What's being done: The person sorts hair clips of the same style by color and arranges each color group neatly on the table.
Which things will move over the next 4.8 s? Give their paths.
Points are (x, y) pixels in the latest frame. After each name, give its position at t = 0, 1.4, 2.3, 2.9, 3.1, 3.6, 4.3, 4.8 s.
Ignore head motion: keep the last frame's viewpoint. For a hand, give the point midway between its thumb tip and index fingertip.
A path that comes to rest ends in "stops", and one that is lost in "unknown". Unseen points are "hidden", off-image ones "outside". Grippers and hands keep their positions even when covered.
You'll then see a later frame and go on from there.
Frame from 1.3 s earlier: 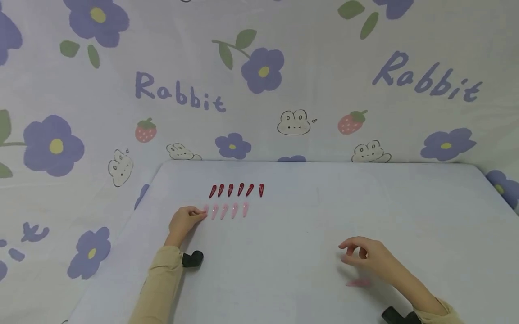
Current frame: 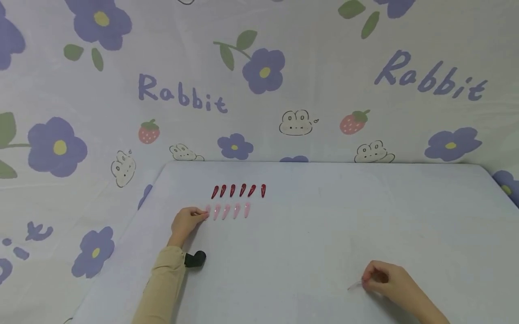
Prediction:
pink snap hair clip: (358, 284) (358, 269) (298, 225) (277, 214) (271, 212) (263, 209) stops
right hand: (358, 270) (351, 251) (303, 216) (282, 206) (277, 205) (270, 202) (267, 203) (264, 205)

